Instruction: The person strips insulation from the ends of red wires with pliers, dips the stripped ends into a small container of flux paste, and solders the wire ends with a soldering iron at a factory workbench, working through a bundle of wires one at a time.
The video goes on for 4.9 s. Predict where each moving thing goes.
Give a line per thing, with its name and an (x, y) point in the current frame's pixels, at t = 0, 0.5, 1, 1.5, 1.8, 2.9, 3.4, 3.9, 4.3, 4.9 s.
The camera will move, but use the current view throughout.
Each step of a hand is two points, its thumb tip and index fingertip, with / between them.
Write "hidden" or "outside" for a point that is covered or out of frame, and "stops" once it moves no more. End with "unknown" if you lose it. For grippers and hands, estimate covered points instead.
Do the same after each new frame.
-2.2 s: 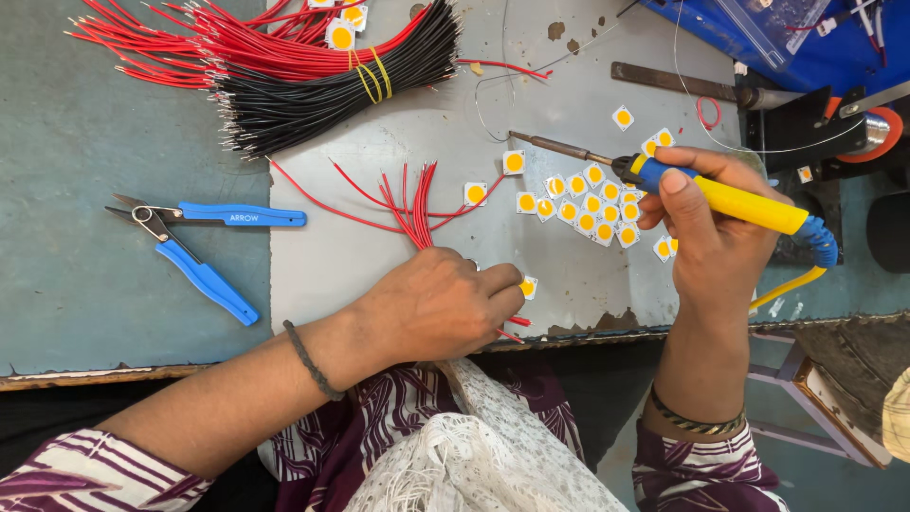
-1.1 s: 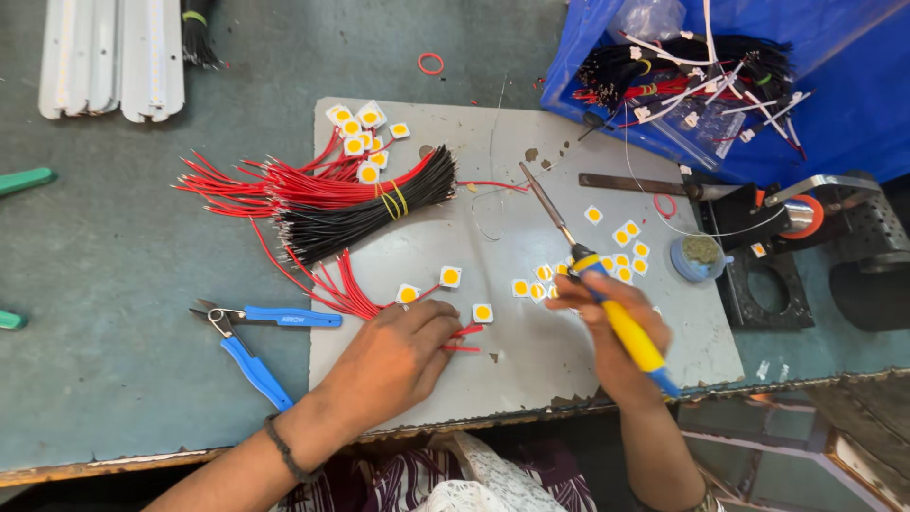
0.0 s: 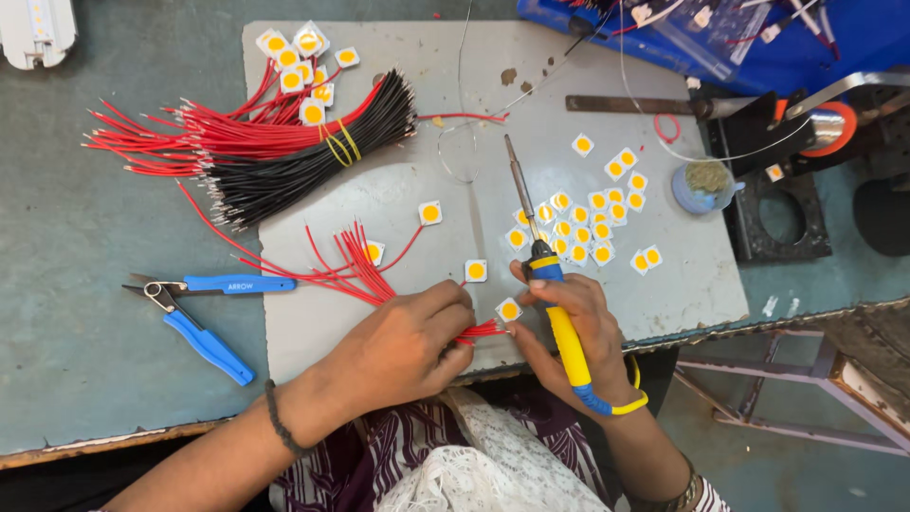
yellow and blue soldering iron: (550, 282) (534, 301) (618, 319) (688, 378) (665, 371) (664, 398) stops
square yellow and white LED chip: (509, 310) (495, 322) stops
left hand: (466, 348)/(465, 328) (461, 362)/(460, 338) (459, 364)/(461, 344) (460, 364)/(456, 350) (465, 366)/(458, 350) (460, 364)/(460, 346) stops
right hand: (518, 324)/(536, 288) (506, 333)/(516, 302) (611, 343)/(632, 307) (709, 383)/(687, 363) (672, 375)/(655, 357) (643, 411)/(637, 379) (646, 412)/(641, 381) (640, 414)/(635, 383) (644, 417)/(638, 382) (637, 411)/(633, 378)

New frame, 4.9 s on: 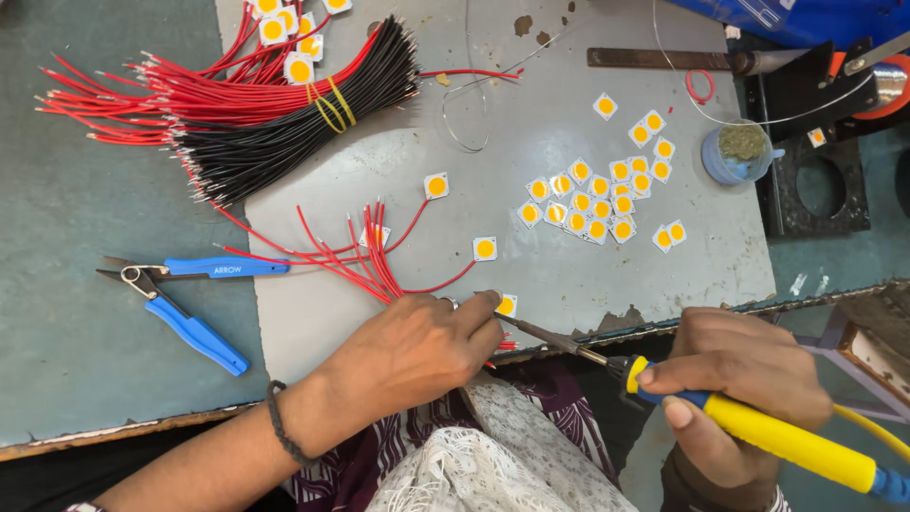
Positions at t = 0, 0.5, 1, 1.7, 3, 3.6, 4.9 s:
yellow and blue soldering iron: (687, 394) (696, 394) (691, 393) (685, 257) (565, 252) (558, 263) (683, 353)
small bunch of red wires: (388, 289) (385, 287) (383, 287) (384, 286) (376, 254) stops
square yellow and white LED chip: (505, 306) (506, 305) (504, 306) (503, 303) (486, 211) stops
square yellow and white LED chip: (530, 213) (530, 213) (530, 213) (530, 213) (525, 281) (506, 293) (505, 290)
left hand: (463, 349)/(467, 331) (463, 349)/(467, 330) (461, 351)/(470, 331) (463, 347)/(469, 327) (463, 317)/(466, 295) (475, 327)/(483, 298) (477, 320)/(483, 298)
right hand: (664, 408)/(659, 370) (671, 408)/(665, 373) (665, 401)/(659, 371) (664, 296)/(688, 246) (519, 297)/(550, 257) (514, 310)/(544, 272) (689, 351)/(670, 331)

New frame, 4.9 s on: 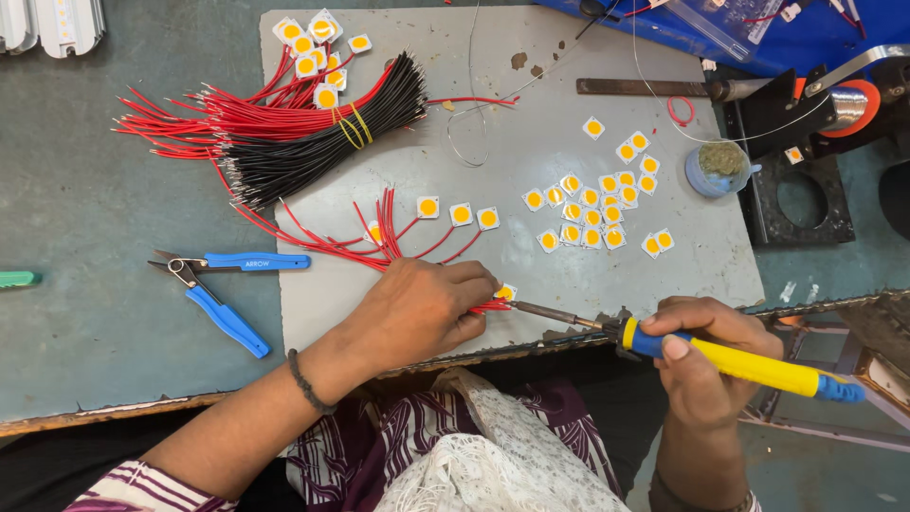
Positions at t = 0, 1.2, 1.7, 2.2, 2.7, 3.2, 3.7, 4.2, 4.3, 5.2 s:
yellow and blue soldering iron: (668, 346) (676, 353) (667, 348) (671, 345) (663, 353) (666, 350) (675, 351) (676, 350) (687, 344) (627, 247)
small bunch of red wires: (392, 257) (401, 266) (404, 270) (407, 271) (405, 272) (403, 273) (402, 271) (402, 270) (401, 270) (401, 245)
square yellow and white LED chip: (488, 218) (492, 218) (492, 218) (493, 218) (493, 217) (493, 218) (492, 217) (492, 218) (492, 217) (474, 186)
square yellow and white LED chip: (505, 293) (504, 296) (507, 295) (509, 294) (507, 297) (506, 297) (506, 296) (506, 297) (506, 298) (487, 213)
left hand: (477, 317)/(483, 297) (472, 331)/(474, 310) (470, 326)/(473, 312) (471, 326)/(465, 320) (469, 326)/(471, 316) (468, 328)/(470, 318) (470, 329)/(470, 319) (468, 327)/(470, 317) (466, 327)/(469, 317) (469, 282)/(483, 260)
right hand: (673, 342)/(657, 327) (665, 358)/(658, 340) (662, 355)/(656, 333) (675, 352)/(671, 327) (653, 365)/(652, 341) (655, 362)/(651, 338) (663, 363)/(660, 339) (676, 360)/(670, 336) (695, 347)/(690, 325) (580, 288)/(604, 274)

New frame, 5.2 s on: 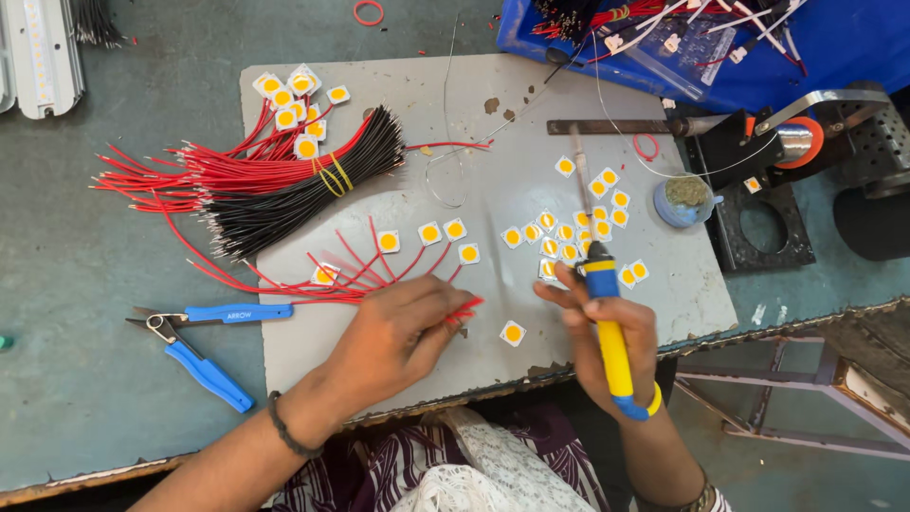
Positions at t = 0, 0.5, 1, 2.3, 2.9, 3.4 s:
yellow and blue soldering iron: (603, 282) (560, 296) (548, 306) (687, 388) (653, 400) (662, 403)
small bunch of red wires: (384, 289) (385, 295) (386, 297) (397, 314) stops
square yellow and white LED chip: (512, 333) (512, 333) (506, 339) (492, 338) stops
left hand: (452, 323)/(465, 301) (458, 346)/(463, 327) (467, 359)/(465, 340) (459, 372)/(462, 356) stops
right hand: (561, 322)/(583, 309) (518, 344)/(546, 319) (509, 352)/(535, 328) (715, 397)/(695, 374) (648, 413)/(645, 387) (655, 419)/(654, 389)

